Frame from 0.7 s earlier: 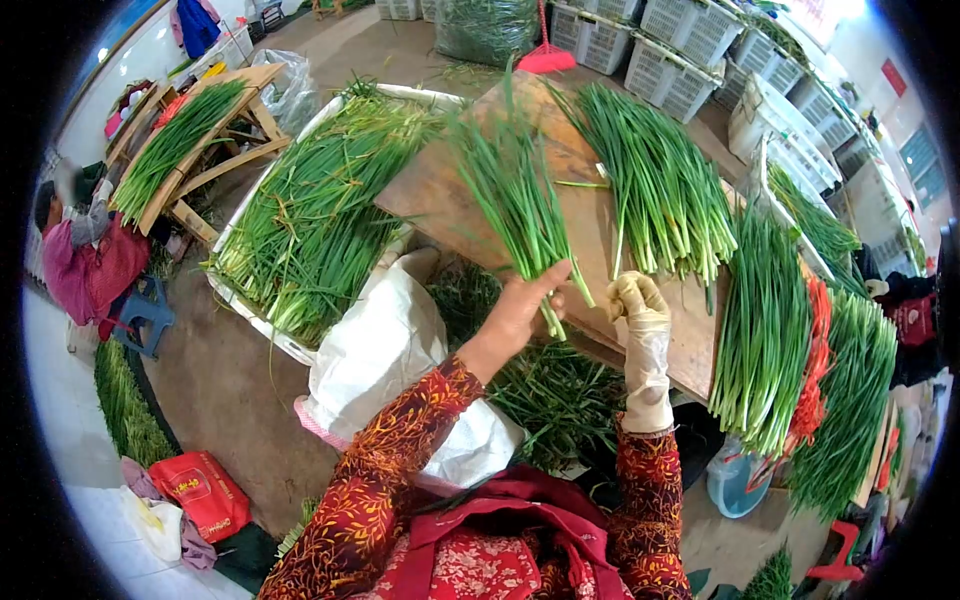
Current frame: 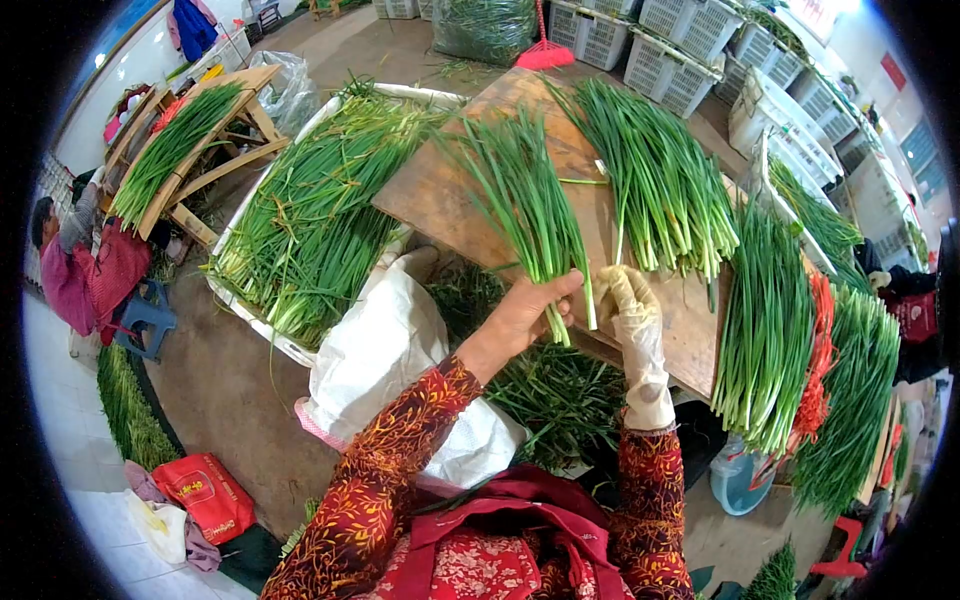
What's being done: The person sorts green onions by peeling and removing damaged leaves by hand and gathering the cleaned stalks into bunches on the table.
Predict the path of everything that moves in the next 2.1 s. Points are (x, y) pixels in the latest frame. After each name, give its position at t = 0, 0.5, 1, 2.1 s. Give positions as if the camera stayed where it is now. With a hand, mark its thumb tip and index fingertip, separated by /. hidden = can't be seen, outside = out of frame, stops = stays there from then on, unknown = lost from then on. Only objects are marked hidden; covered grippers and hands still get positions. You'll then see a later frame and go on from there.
single green onion leaf: hidden (608, 271) (661, 358) (685, 328)
right hand: (608, 276)/(596, 277) (605, 279)/(605, 270) (609, 330)/(617, 329) (620, 301)/(616, 303)

